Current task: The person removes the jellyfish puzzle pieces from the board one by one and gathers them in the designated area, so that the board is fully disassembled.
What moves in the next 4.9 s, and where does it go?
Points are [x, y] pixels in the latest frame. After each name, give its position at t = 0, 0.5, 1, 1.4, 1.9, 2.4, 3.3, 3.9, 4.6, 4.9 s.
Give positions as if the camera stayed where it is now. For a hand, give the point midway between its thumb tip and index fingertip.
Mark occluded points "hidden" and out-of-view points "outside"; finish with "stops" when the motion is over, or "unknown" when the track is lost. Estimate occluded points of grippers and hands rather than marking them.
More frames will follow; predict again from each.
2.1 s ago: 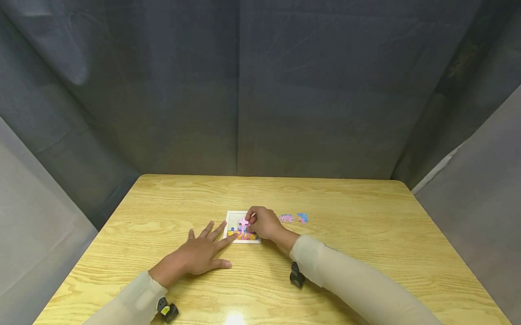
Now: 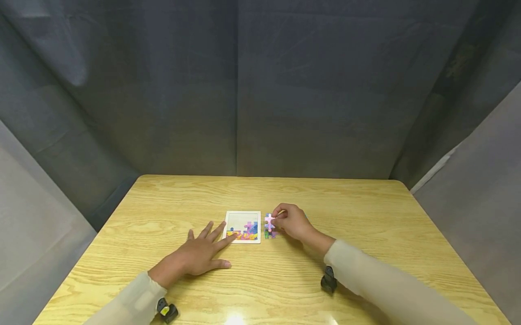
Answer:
pink and purple puzzle piece: [269, 222] [287, 227] [287, 233] stops
pink and blue puzzle piece: [252, 227] [252, 227] [252, 227] [252, 227] [252, 227] [252, 227] [252, 225] [253, 222] [276, 225] [287, 222]
right hand: [279, 219] [296, 225] [296, 230] [296, 230] [283, 223] [266, 225] [262, 223] [264, 219] [285, 220] [297, 220]

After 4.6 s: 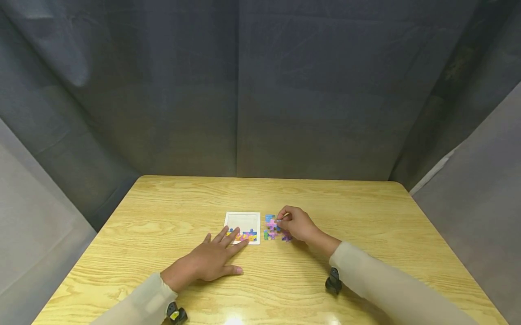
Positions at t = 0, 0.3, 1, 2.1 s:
pink and blue puzzle piece: [275, 226] [286, 223] [302, 234] [303, 236]
right hand: [285, 221] [296, 221] [312, 229] [312, 229]

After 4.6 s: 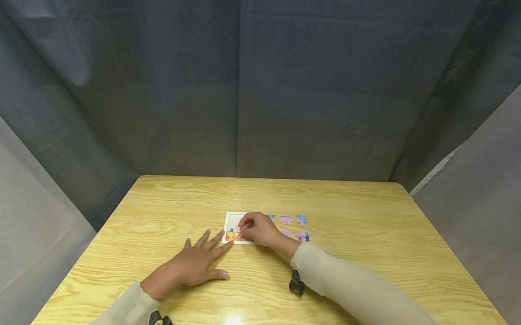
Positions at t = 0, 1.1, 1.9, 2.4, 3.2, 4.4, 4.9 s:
yellow corner puzzle piece with blue tab: [230, 236] [230, 236] [231, 235] [231, 234] [235, 231] [262, 238] [271, 249]
right hand: [248, 230] [244, 235] [243, 232] [243, 229] [247, 226] [274, 233] [282, 242]

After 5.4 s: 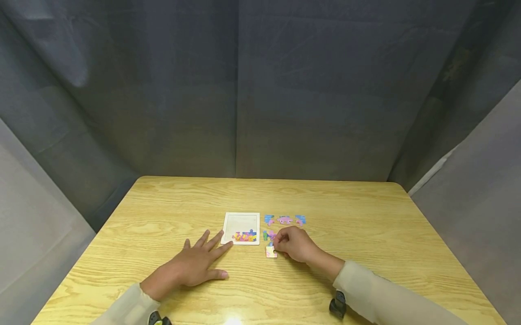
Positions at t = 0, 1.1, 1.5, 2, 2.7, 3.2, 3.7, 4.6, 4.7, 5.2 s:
orange and pink puzzle piece: [241, 237] [241, 237] [241, 237] [241, 237] [240, 236] [239, 236] [242, 234] [263, 239] [266, 240] [280, 247]
right hand: [282, 245] [262, 235] [254, 233] [253, 235] [253, 235] [249, 233] [253, 231] [273, 234] [276, 235] [290, 240]

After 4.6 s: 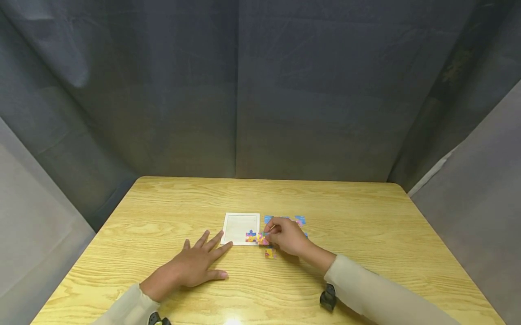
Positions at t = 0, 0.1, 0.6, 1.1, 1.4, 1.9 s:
orange and pink puzzle piece: [263, 239] [266, 240] [280, 248] [288, 255] [288, 255] hidden
right hand: [273, 234] [276, 235] [290, 241] [298, 247] [298, 249] unknown

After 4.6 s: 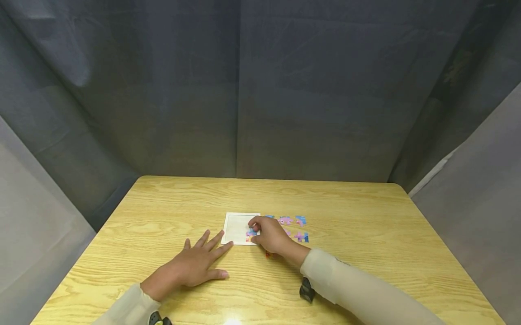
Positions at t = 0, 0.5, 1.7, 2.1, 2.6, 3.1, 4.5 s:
blue, pink and orange corner puzzle piece: [251, 236] [252, 235] [261, 237] [270, 240] [288, 243] [305, 245] hidden
right hand: [258, 232] [258, 233] [267, 232] [277, 233] [293, 237] [309, 241] unknown

